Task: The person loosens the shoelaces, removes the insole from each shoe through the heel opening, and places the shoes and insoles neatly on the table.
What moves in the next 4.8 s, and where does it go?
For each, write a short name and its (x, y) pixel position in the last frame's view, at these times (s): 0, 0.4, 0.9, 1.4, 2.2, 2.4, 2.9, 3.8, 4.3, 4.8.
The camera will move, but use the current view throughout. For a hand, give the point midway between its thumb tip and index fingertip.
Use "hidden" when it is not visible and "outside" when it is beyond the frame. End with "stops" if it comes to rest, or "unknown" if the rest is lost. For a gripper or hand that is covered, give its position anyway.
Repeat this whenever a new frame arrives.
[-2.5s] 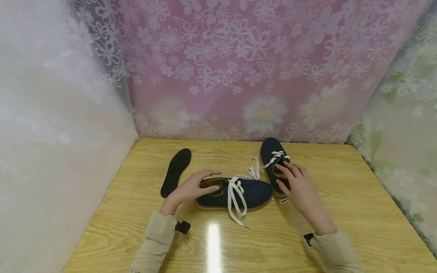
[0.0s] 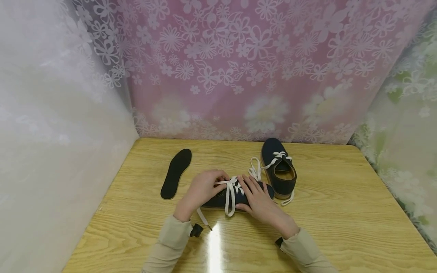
left hand: (233, 183) (232, 179) (220, 163) (234, 183) (226, 169) (232, 178) (230, 181) (222, 159) (232, 168) (236, 183)

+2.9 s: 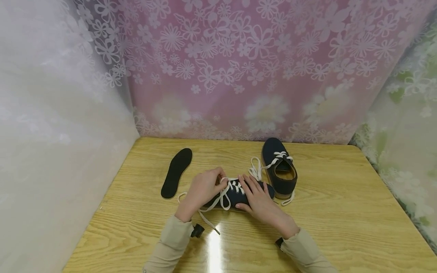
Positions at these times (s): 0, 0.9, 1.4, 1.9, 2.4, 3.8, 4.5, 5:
white shoelace: (225, 193) (227, 184) (228, 187) (231, 189) (236, 188) (231, 189) (228, 184) (228, 190)
left hand: (230, 181) (223, 159) (233, 168) (236, 183) (242, 186) (235, 181) (228, 167) (230, 177)

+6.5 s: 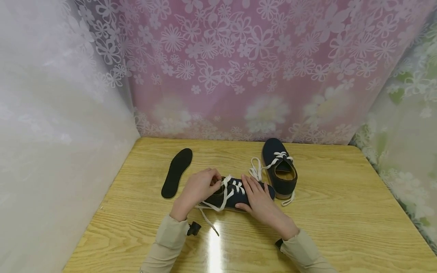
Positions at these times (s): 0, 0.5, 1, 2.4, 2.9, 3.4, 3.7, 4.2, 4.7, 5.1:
white shoelace: (227, 191) (231, 188) (231, 186) (231, 198) (233, 196) (226, 192) (234, 198) stops
left hand: (226, 182) (237, 172) (229, 162) (239, 179) (239, 175) (232, 163) (237, 175) (239, 205) (239, 166) (230, 194)

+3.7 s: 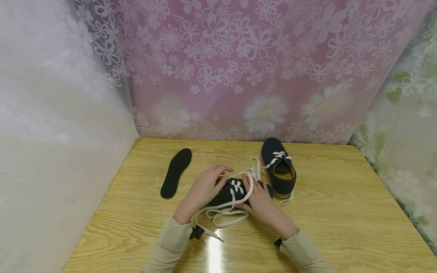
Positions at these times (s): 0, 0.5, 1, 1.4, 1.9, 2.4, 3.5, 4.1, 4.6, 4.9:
left hand: (236, 175) (238, 204) (238, 165) (229, 194) (234, 156) (235, 176) (218, 182) (219, 187) stops

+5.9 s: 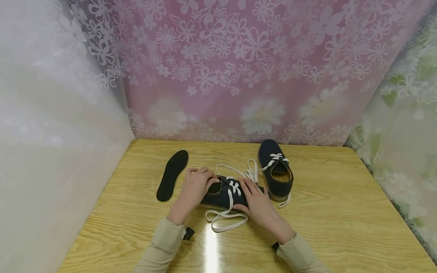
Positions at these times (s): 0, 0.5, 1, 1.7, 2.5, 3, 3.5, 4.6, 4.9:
black insole: (214, 187) (208, 182) (205, 182) (206, 194) (193, 187) (188, 178) (188, 161) (190, 178) (187, 176)
left hand: (223, 181) (209, 167) (216, 179) (213, 196) (194, 186) (188, 176) (191, 162) (196, 182) (195, 180)

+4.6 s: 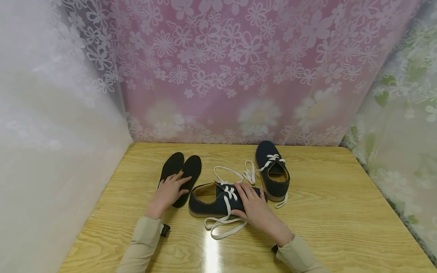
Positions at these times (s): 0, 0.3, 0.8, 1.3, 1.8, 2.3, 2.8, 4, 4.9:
navy sneaker with white laces: (227, 201) (228, 201) (227, 201) (228, 200) (227, 201) (226, 203) (226, 209) (235, 218) (234, 218)
left hand: (194, 184) (193, 182) (202, 178) (225, 176) (229, 182) (223, 187) (223, 193) (225, 196) (227, 195)
right hand: (237, 196) (237, 196) (237, 195) (223, 222) (230, 232) (245, 206) (248, 201) (251, 196) (253, 192)

